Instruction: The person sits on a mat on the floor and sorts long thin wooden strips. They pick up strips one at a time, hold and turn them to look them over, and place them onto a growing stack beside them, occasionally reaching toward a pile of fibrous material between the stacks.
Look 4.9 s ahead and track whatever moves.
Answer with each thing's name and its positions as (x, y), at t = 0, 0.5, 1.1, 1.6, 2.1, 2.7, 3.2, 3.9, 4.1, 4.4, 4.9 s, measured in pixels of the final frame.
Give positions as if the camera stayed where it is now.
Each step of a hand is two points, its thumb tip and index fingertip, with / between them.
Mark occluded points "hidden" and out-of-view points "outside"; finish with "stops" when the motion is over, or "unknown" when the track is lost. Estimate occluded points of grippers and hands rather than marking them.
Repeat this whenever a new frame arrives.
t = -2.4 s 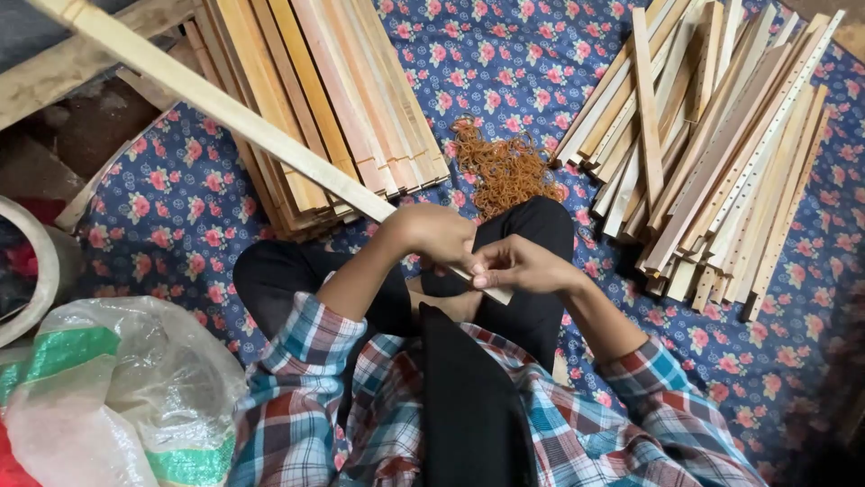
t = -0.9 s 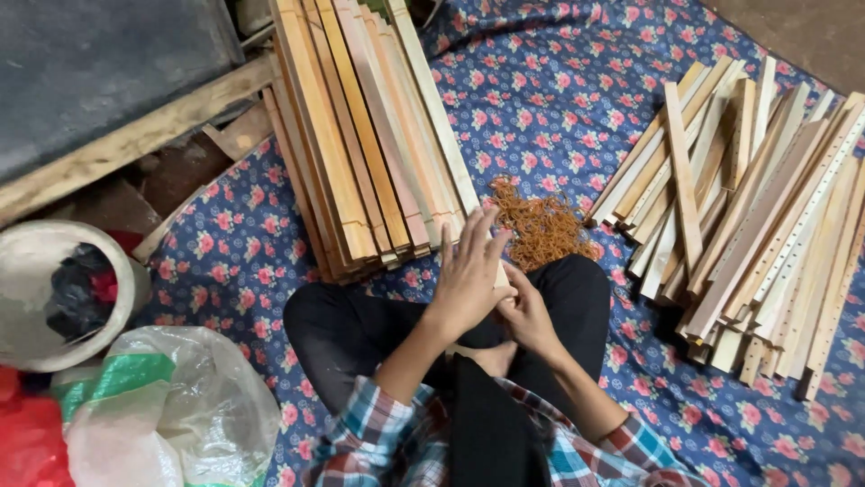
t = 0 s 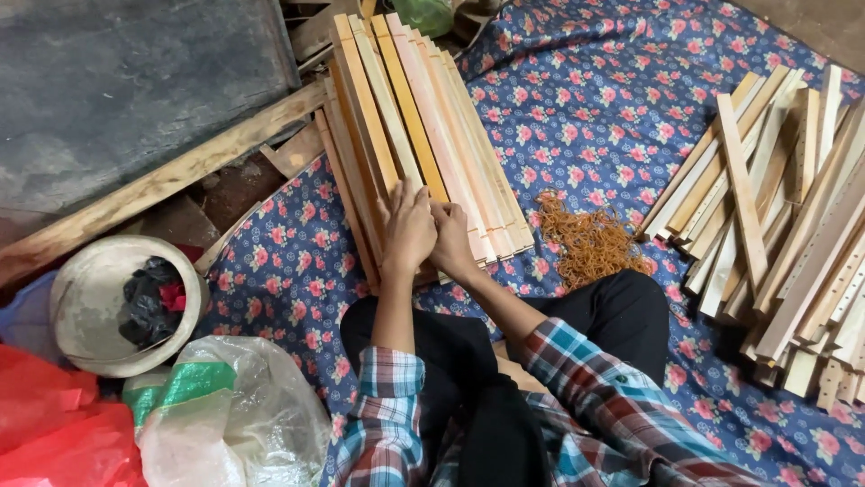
pale cream wooden strip bundle: (385, 115) (395, 126) (395, 149) stops
pinkish wooden strip: (818, 250) (818, 250) (818, 250) (823, 248) (662, 270) (612, 279) (610, 280) (509, 322) (487, 327) (482, 337) (483, 340)
light tan wooden strip: (742, 187) (742, 187) (742, 187) (742, 187) (742, 187) (729, 189) (619, 274) (508, 318) (485, 325) (481, 335) (481, 338)
left hand: (430, 218)/(423, 190) (422, 217)/(404, 186) (633, 338)/(638, 325) (670, 366)/(670, 359) (654, 326)/(651, 306) (601, 325)/(600, 307) (603, 298)/(602, 307) (424, 386)/(431, 364) (481, 364)/(466, 318) (517, 334)/(505, 304) (510, 341)/(502, 313)
right hand: (415, 229)/(424, 207) (417, 234)/(420, 203) (735, 299)/(740, 284) (756, 358)/(805, 353) (641, 377)/(640, 366) (725, 258)/(741, 262) (600, 303)/(627, 281) (600, 257)/(599, 251) (567, 264)/(569, 266) (569, 264)/(572, 272) (579, 265)/(574, 270)

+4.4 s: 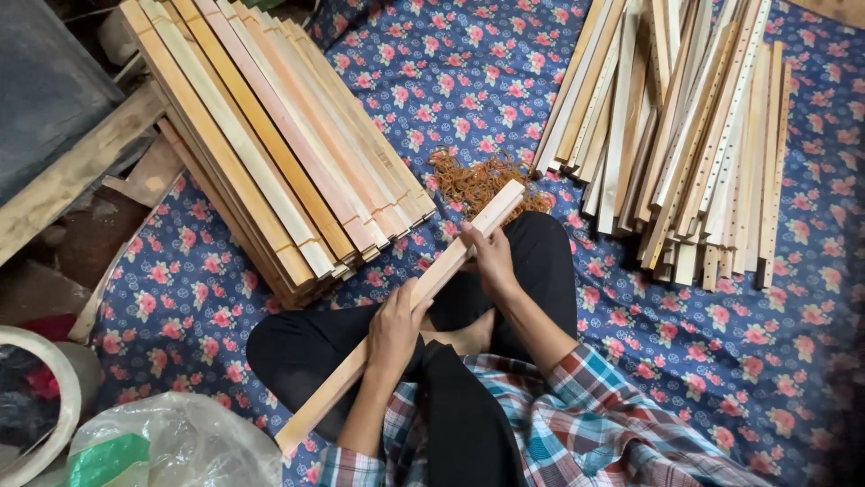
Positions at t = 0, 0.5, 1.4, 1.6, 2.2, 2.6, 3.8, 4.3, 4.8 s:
pinkish wooden strip: (401, 318) (403, 321) (403, 320) (423, 302) (377, 353) (369, 358) (367, 370) (368, 371) (368, 381)
light tan wooden strip: (401, 315) (403, 318) (403, 317) (423, 299) (377, 353) (369, 358) (366, 370) (367, 371) (367, 381)
orange rubber band: hidden hidden hidden hidden hidden (493, 204) (467, 255) (483, 258) (462, 266)
left hand: (433, 306)/(414, 280) (427, 316)/(413, 290) (458, 257)/(438, 241) (493, 226)/(482, 223) (468, 244)/(464, 253) (464, 248)/(460, 255) (464, 260)/(465, 262) (450, 260)/(448, 248) (455, 280)/(456, 268)
right hand: (467, 222)/(474, 228) (476, 220)/(475, 225) (471, 222)/(469, 226) (465, 246)/(463, 244) (506, 192)/(508, 186) (494, 208)/(497, 205) (470, 257)/(464, 232) (521, 262)/(520, 252) (494, 235)/(479, 231)

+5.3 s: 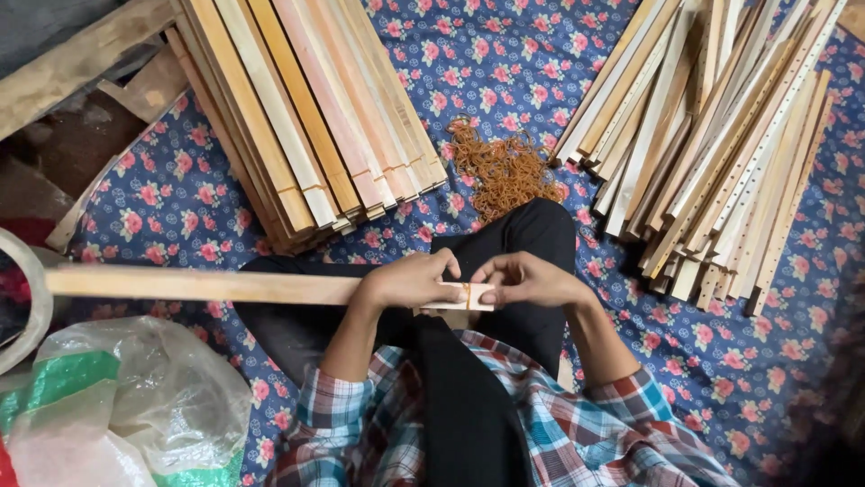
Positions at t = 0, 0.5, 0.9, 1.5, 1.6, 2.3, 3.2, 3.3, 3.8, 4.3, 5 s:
pinkish wooden strip: (270, 287) (403, 129) (452, 128) (466, 131) (466, 134) (418, 257) (385, 289) (386, 291) (390, 288) (373, 297) (369, 303)
light tan wooden strip: (270, 287) (403, 129) (452, 128) (469, 131) (470, 134) (418, 259) (385, 291) (386, 293) (390, 290) (373, 299) (369, 306)
orange rubber band: (468, 295) (467, 287) (470, 282) (455, 298) (429, 304) (290, 364) (274, 374) (276, 371) (278, 380) (279, 389) (274, 400)
orange rubber band: hidden hidden hidden hidden hidden hidden hidden hidden (521, 152) (513, 175) (509, 188)
left hand: (453, 290)/(447, 277) (463, 132)/(396, 93) (479, 149)/(468, 141) (471, 155)/(472, 169) (465, 176)/(460, 177) (376, 292)/(366, 282) (486, 229)/(480, 201) (491, 232)/(486, 205) (491, 215)/(483, 224) (480, 197)/(479, 202) (479, 194)/(481, 196)
right hand: (485, 303)/(478, 288) (465, 301)/(455, 295) (463, 262)/(461, 273) (451, 302)/(443, 296) (467, 267)/(459, 238) (530, 162)/(561, 120) (537, 158)/(537, 162) (534, 158)/(534, 153) (518, 149)/(515, 148) (509, 181)/(511, 178) (509, 189)/(507, 190)

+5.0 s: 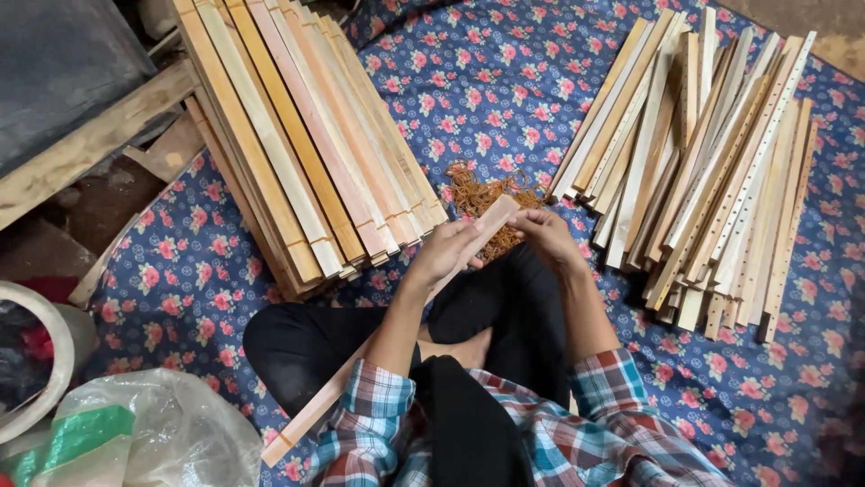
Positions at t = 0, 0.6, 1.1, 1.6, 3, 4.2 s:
pinkish wooden strip: (378, 338) (384, 331) (385, 343) (383, 336) (373, 179) (456, 182)
light tan wooden strip: (378, 341) (385, 333) (385, 345) (384, 337) (375, 177) (457, 179)
orange rubber band: (508, 221) (510, 226) (497, 233) (503, 255) (479, 324) (481, 314)
left hand: (479, 228)/(482, 229) (482, 227)/(487, 234) (493, 237)/(490, 234) (477, 238)/(476, 227) (513, 258)/(527, 221) (483, 282)/(464, 242)
right hand: (508, 221)/(507, 222) (526, 224)/(530, 208) (501, 237)/(496, 211) (569, 275)/(548, 303) (476, 339)/(465, 325) (469, 314)/(465, 321)

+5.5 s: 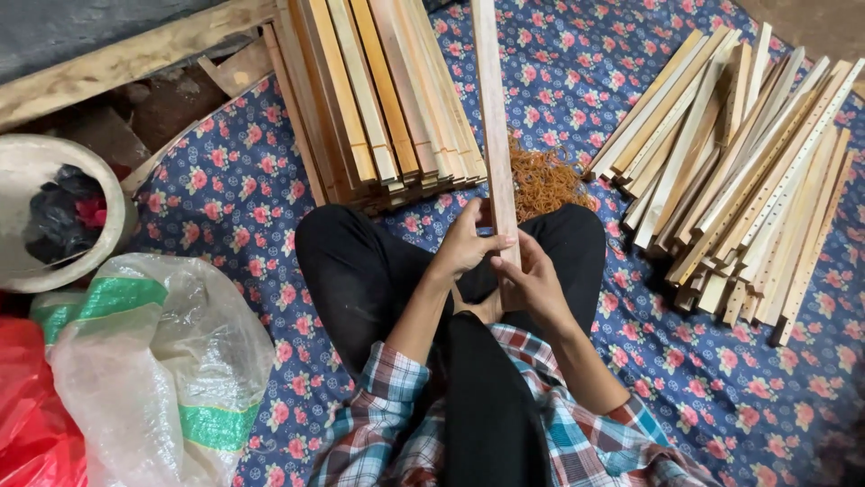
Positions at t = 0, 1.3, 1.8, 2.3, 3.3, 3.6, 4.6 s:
pinkish wooden strip: (496, 135) (364, 30) (377, 57) stops
light tan wooden strip: (492, 135) (363, 34) hidden hidden hidden hidden hidden
pale wooden strip: hidden hidden hidden (677, 141) (677, 141) (632, 168) (549, 184)
pale yellowish wooden strip: hidden hidden hidden hidden (695, 68) (695, 68) (592, 147)
left hand: (515, 242)/(494, 206) (392, 128)/(378, 102) (502, 168)/(501, 143) (599, 232)/(602, 228) (608, 195)/(598, 195) (618, 186)/(615, 200) (555, 173)/(543, 195)
right hand: (486, 262)/(503, 229) (381, 147)/(387, 118) (470, 185)/(468, 170) (618, 210)/(616, 208) (623, 187)/(642, 190) (587, 262)/(587, 250) (534, 244)/(536, 238)

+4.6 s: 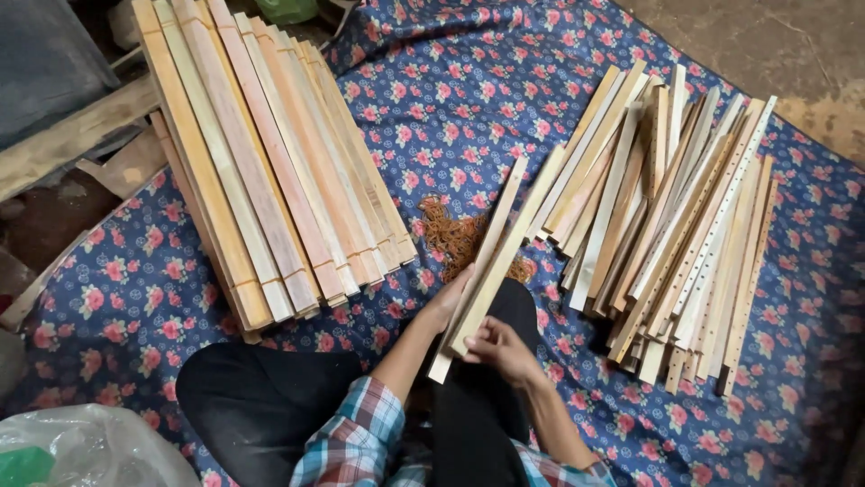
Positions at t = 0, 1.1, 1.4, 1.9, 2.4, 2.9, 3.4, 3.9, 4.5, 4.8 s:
pale wooden strip: (478, 268) (351, 390) (345, 393) (341, 392) (337, 396) (336, 397) (323, 403) (326, 402) (328, 410) (326, 417)
pale yellowish wooden strip: (508, 252) (345, 398) (339, 399) (336, 399) (331, 403) (333, 401) (320, 403) (322, 402) (321, 416) (318, 424)
orange rubber band: hidden hidden hidden hidden hidden hidden hidden (499, 250) (489, 293) (464, 315)
left hand: (481, 261)/(477, 273) (344, 414)/(329, 367) (384, 380)/(367, 350) (373, 385)/(363, 359) (370, 388)/(363, 361) (463, 297)/(455, 311) (451, 304)/(447, 315) (453, 308)/(447, 316) (454, 323)/(450, 330) (452, 327)/(455, 331)
right hand: (467, 340)/(470, 330) (436, 306)/(444, 303) (438, 306)/(441, 305) (452, 305)/(442, 295) (451, 306)/(442, 303) (451, 312)/(439, 307) (508, 247)/(508, 241) (499, 256)/(500, 239) (486, 299)/(493, 250) (456, 325)/(453, 290)

